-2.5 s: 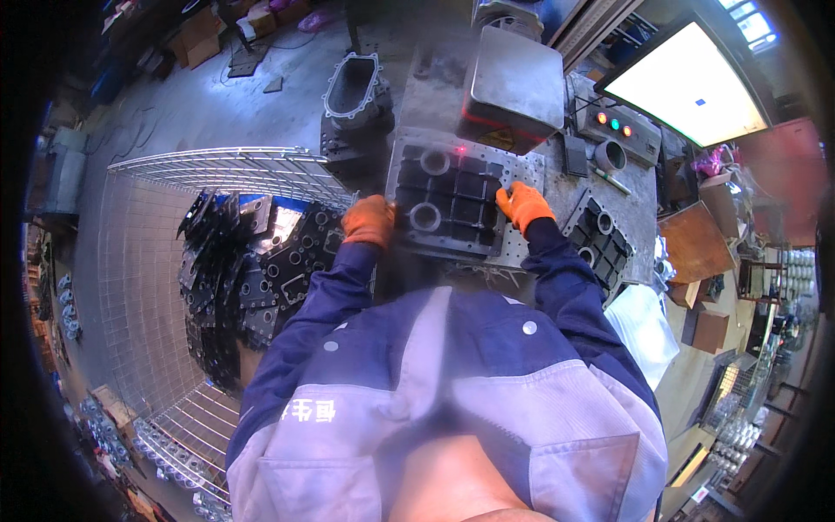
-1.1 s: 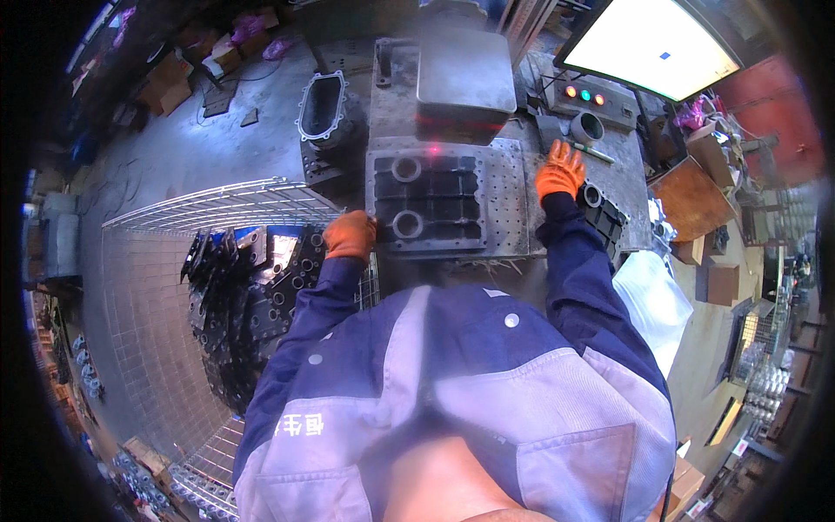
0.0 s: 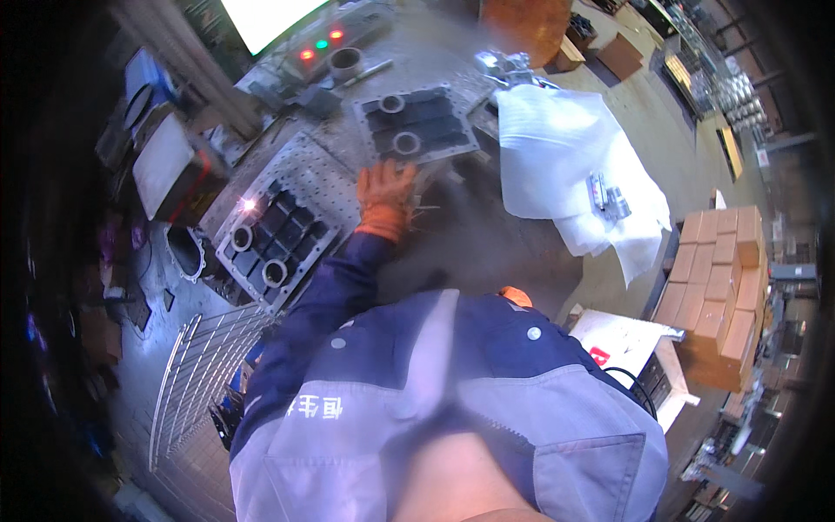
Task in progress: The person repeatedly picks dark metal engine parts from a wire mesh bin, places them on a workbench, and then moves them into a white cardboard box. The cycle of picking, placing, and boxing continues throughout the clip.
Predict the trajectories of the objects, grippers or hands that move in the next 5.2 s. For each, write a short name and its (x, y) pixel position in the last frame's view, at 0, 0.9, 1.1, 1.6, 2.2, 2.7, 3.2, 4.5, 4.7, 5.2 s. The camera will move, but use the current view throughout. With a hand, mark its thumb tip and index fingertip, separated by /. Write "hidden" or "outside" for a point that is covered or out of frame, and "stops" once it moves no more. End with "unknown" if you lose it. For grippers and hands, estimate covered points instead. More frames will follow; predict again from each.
dark ribbed metal cover plate: (415, 127) (454, 103) (507, 112) (663, 304) (610, 438) (600, 445) (593, 439) hidden hidden hidden
left hand: (407, 200)/(410, 166) (434, 113)/(424, 100) (492, 115)/(486, 103) (646, 288)/(651, 286) (621, 398)/(624, 393) (600, 386)/(606, 385) (597, 386)/(603, 384) (445, 334)/(432, 327) (428, 362)/(412, 359) (446, 389)/(438, 392)
right hand: (493, 296)/(500, 297) (509, 360)/(503, 362) (531, 355)/(524, 355) (623, 322)/(631, 321) (603, 453)/(597, 448) (597, 458)/(588, 452) (582, 453)/(576, 461) (616, 330)/(617, 325) (569, 293)/(567, 289) (518, 247)/(515, 243)

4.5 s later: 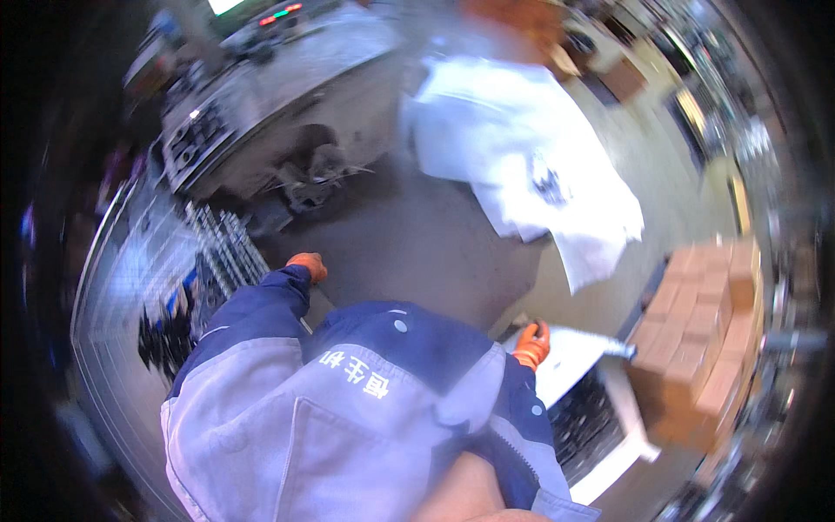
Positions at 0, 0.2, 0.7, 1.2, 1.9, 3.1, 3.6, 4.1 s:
dark ribbed metal cover plate: hidden hidden hidden hidden (265, 365) (213, 291) stops
dark ribbed metal cover plate: hidden hidden hidden (210, 368) (210, 368) (210, 368) (217, 375) (227, 370)
left hand: (322, 272)/(316, 266) (302, 299)/(292, 295) (311, 332)/(307, 337) (348, 359)/(351, 366) (280, 377)/(285, 384) (243, 304)/(241, 298) (235, 358)/(235, 359) (241, 359)/(241, 359)
right hand: (534, 324)/(538, 319) (479, 268)/(481, 266) (417, 199)/(419, 199) (349, 201)/(354, 200) (212, 260)/(210, 254) (221, 263)/(221, 258) stops

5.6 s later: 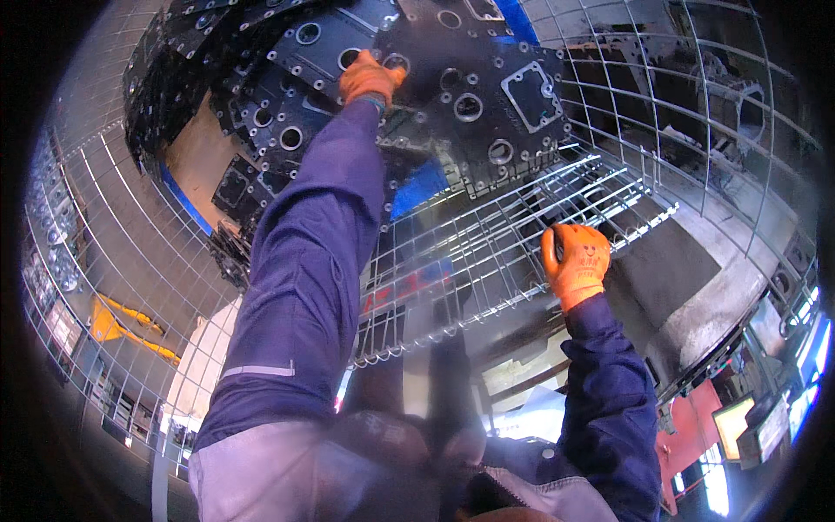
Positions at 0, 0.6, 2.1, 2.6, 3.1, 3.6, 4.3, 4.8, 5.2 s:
dark ribbed metal cover plate: (424, 50) (323, 136) (511, 133) (511, 133) hidden hidden hidden hidden hidden
dark ribbed metal cover plate: hidden hidden (310, 164) (321, 199) (536, 136) (535, 135) (535, 135) (535, 135) hidden
dark ribbed metal cover plate: hidden hidden hidden hidden (291, 204) (293, 191) (350, 199) (367, 182) (529, 139)
left hand: (402, 71)/(362, 57) (309, 144)/(283, 148) (292, 178)/(293, 174) (291, 231)/(298, 213) (513, 152)/(483, 140) (338, 196)/(309, 182) (330, 225)/(322, 222) (321, 214)/(315, 201) (511, 137)/(488, 110)

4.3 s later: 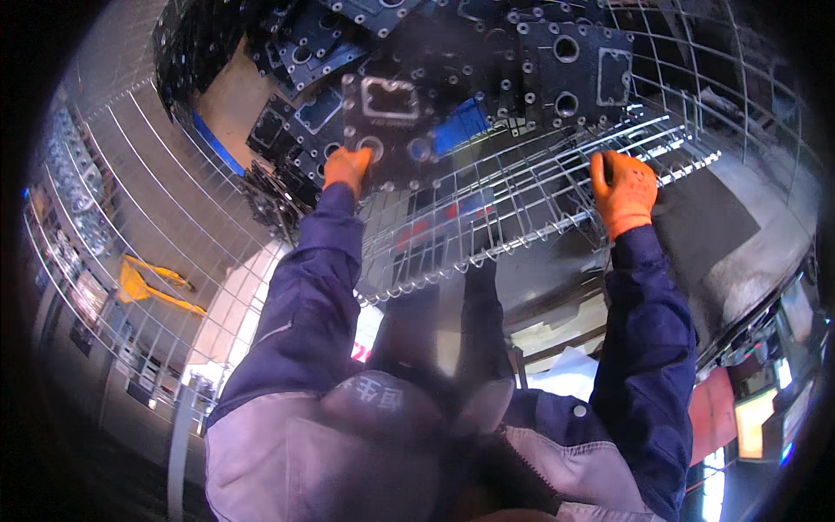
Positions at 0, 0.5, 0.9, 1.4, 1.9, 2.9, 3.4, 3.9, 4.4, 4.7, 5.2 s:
dark ribbed metal cover plate: hidden hidden hidden (745, 332) (745, 332) (745, 332) (745, 332) (745, 332) (745, 322) (741, 329) (680, 374)
dark ribbed metal cover plate: outside outside outside outside outside (542, 22) (605, 88) stops
dark ribbed metal cover plate: (390, 130) (411, 97) (572, 76) (580, 87) (580, 87) (580, 87) hidden hidden hidden hidden hidden
left hand: (368, 157)/(360, 156) (363, 126)/(356, 118) (555, 66)/(532, 41) (379, 136)/(362, 131) (380, 20)/(365, 19) (480, 65)/(488, 57) (447, 166)/(431, 163) (469, 220)/(452, 205) (739, 250)/(729, 220) (749, 277)/(734, 248) (689, 382)/(686, 363)
right hand: (595, 156)/(605, 168) (584, 150)/(594, 164) (580, 156)/(586, 169) (591, 158)/(599, 171) (598, 168)/(607, 183) (583, 152)/(591, 166) (523, 313)/(529, 316) (663, 351)/(665, 342) (716, 339)/(707, 330) (718, 334)/(705, 319) (639, 369)/(650, 366)

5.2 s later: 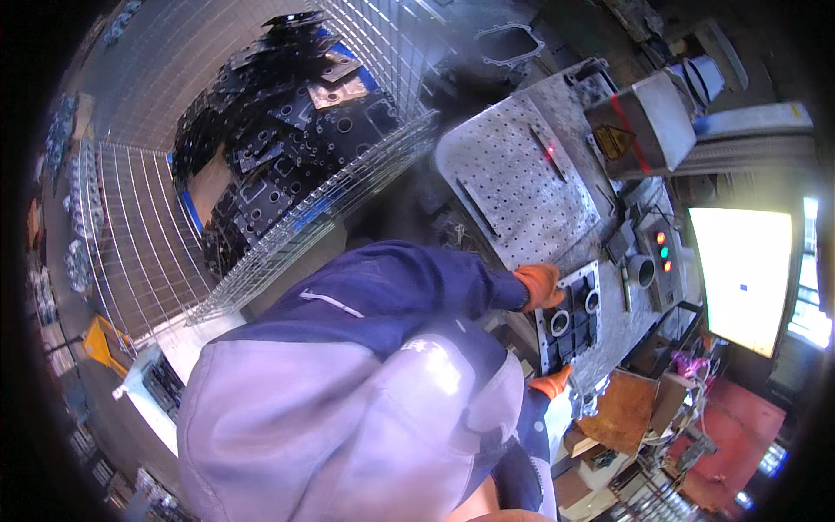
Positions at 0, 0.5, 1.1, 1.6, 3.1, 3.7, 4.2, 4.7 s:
dark ribbed metal cover plate: (361, 127) (361, 127) (377, 147) (350, 137) (513, 177) stops
left hand: (561, 299)/(546, 286) (353, 117)/(341, 104) (346, 146)/(338, 139) (314, 139)/(311, 137) (449, 159)/(461, 158) (459, 138)/(464, 116) (476, 146)/(471, 126) (476, 135)/(469, 116)
right hand: (551, 370)/(568, 364) (513, 400)/(534, 398) (402, 250)/(407, 250) (382, 115)/(371, 130) (497, 232)/(484, 234) (529, 219)/(547, 232) (527, 219)/(548, 225) (528, 216)/(548, 223)

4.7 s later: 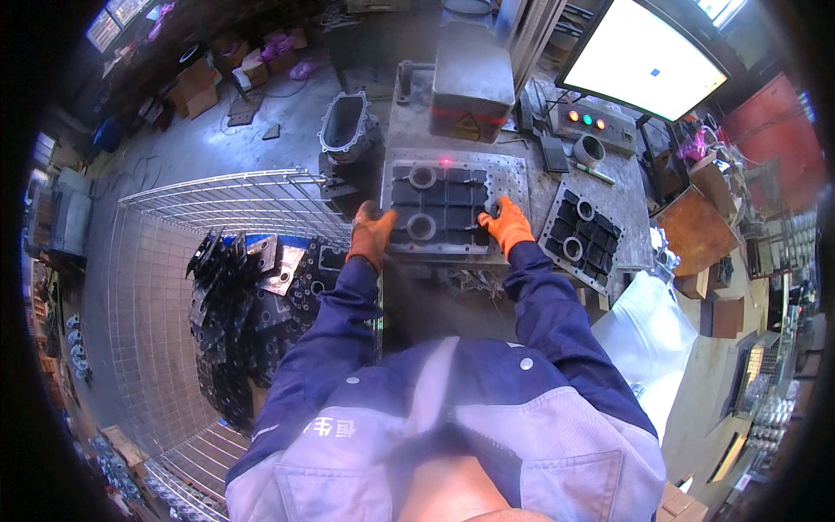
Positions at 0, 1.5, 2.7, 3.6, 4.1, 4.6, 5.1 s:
dark ribbed metal cover plate: (581, 236) (581, 236) (584, 241) (562, 490) outside outside outside
left hand: (394, 211)/(377, 202) (374, 211)/(364, 204) (559, 261)/(571, 254) (576, 475)/(573, 471) outside outside (462, 520)/outside
right hand: (482, 216)/(499, 203) (480, 210)/(495, 199) (530, 418)/(533, 419) (521, 481)/(528, 475) outside outside outside

